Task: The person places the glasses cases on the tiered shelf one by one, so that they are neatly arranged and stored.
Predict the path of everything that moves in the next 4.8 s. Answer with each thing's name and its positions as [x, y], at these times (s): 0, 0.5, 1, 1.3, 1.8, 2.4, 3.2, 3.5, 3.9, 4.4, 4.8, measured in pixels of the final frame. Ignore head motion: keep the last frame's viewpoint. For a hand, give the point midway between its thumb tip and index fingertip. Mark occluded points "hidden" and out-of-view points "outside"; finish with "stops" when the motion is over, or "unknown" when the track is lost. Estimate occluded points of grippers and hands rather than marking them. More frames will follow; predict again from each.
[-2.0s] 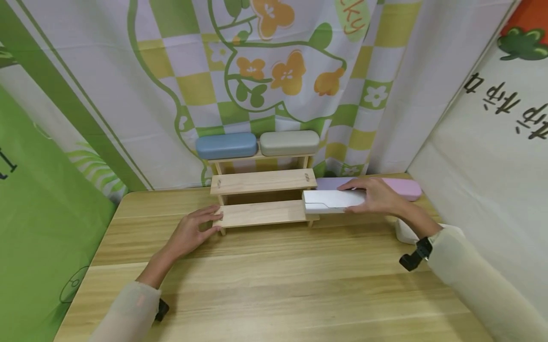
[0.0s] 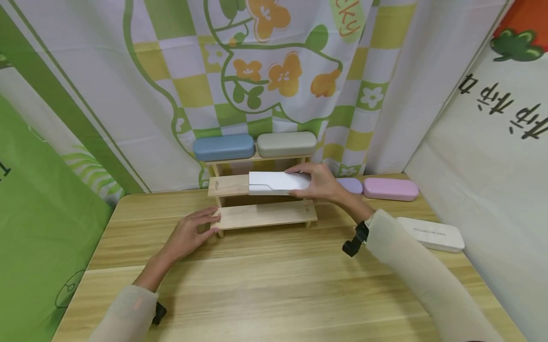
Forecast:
white rectangular glasses case: [279, 183] [266, 181] [253, 181] [247, 182] [237, 183] [231, 182] stops
right hand: [292, 183] [279, 181] [266, 180] [260, 181] [249, 181] [242, 180] [242, 178] [248, 178] [258, 177] [275, 179] [295, 182]

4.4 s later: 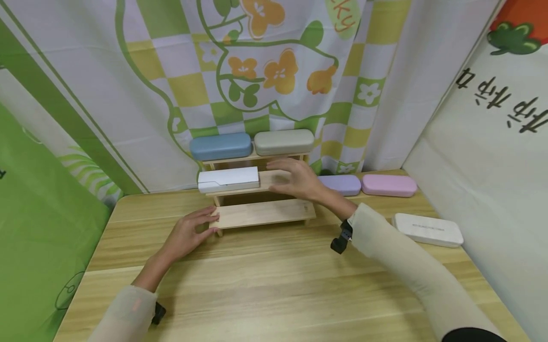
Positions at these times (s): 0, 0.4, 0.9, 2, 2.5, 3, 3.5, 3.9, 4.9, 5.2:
lavender glasses case: [339, 184] [339, 184] [339, 184] [339, 184] [333, 184] [331, 184] [330, 185] [331, 185] [331, 177] [333, 174]
right hand: [272, 178] [293, 180] [313, 179] [337, 182] [340, 183] [340, 185] [339, 185] [340, 186] [343, 178] [345, 175]

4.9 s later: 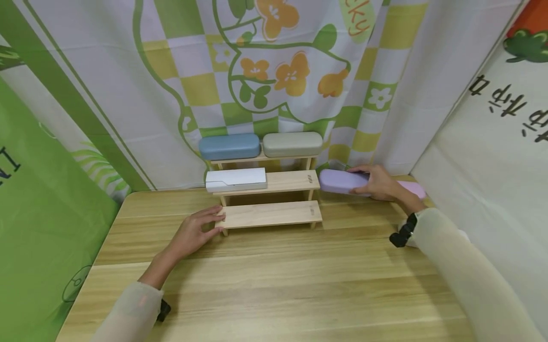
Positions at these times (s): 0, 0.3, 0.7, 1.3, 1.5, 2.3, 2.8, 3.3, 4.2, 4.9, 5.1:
lavender glasses case: [345, 181] [347, 178] [348, 174] [332, 175] [325, 175] [308, 176] [302, 176] [298, 177] stops
right hand: [351, 182] [353, 179] [354, 175] [340, 176] [334, 176] [317, 176] [311, 176] [306, 177] [305, 178] [316, 179] [321, 180]

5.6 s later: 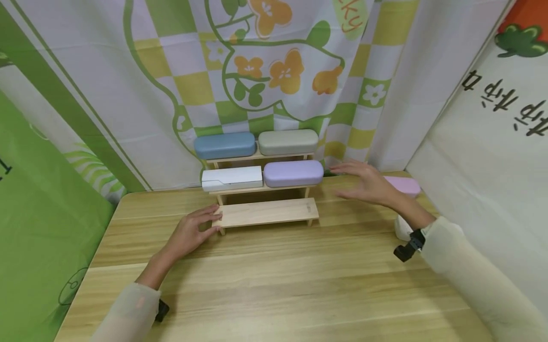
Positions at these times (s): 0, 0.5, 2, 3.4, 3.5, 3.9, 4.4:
off-white rounded glasses case with lettering: [404, 228] [404, 228] [404, 228] [428, 230] [429, 231] [427, 231] [421, 227]
right hand: [337, 184] [358, 193] [412, 224] [431, 231] [431, 231] [430, 231] [425, 228]

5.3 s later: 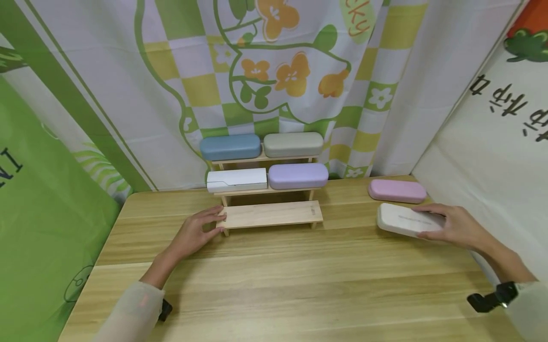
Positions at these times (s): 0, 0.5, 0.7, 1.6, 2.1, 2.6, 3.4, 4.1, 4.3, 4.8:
off-white rounded glasses case with lettering: [414, 221] [396, 214] [389, 214] [361, 214] [346, 212] [334, 210] [315, 213] [293, 215] [284, 215] [265, 214]
left hand: [230, 222] [230, 223] [229, 223] [230, 223] [230, 223] [229, 222] [223, 217] stops
right hand: [416, 222] [400, 215] [393, 214] [367, 215] [352, 212] [341, 210] [323, 213] [301, 215] [294, 214] [274, 214]

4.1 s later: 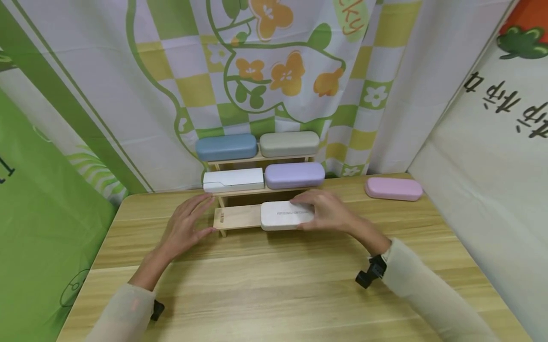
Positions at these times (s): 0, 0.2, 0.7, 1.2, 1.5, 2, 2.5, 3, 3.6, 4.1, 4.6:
off-white rounded glasses case with lettering: [289, 215] [281, 215] [262, 214] [250, 214] [245, 214] [241, 215] [238, 214] stops
right hand: [298, 214] [291, 214] [271, 214] [259, 213] [254, 214] [249, 214] [246, 212] [244, 213] [242, 212] [242, 212] [251, 213]

